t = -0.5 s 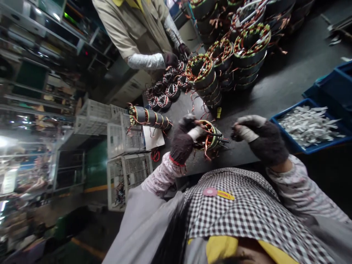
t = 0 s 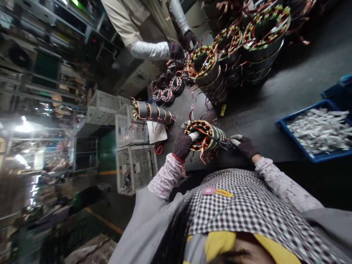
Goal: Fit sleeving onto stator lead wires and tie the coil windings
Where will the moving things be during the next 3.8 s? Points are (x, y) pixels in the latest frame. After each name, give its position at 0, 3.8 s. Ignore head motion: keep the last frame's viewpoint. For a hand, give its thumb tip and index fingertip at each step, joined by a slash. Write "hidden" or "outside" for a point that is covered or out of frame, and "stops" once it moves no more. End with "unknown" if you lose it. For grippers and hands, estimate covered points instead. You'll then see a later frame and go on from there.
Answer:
wound stator with lead wires: (199, 136) (182, 144)
wound stator with lead wires: (212, 136) (219, 143)
left hand: (204, 131)/(195, 120) (219, 157)/(223, 152)
right hand: (230, 140)/(229, 140) (228, 126)/(226, 132)

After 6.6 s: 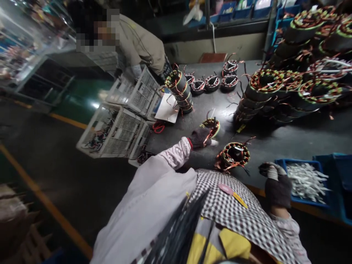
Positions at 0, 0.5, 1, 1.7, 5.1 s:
wound stator with lead wires: (235, 155) (232, 154) (236, 153) (231, 154) (196, 129)

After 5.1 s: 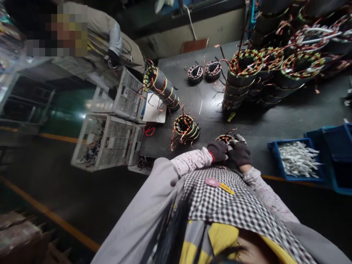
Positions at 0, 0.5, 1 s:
left hand: (228, 157)/(226, 151) (226, 156)/(225, 150) (222, 153)/(218, 151)

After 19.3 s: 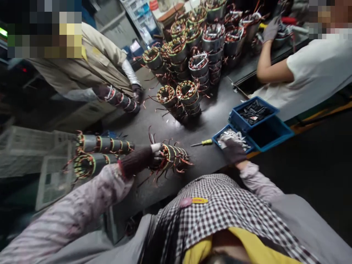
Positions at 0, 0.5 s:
left hand: (166, 148)/(161, 155) (160, 146)/(151, 143)

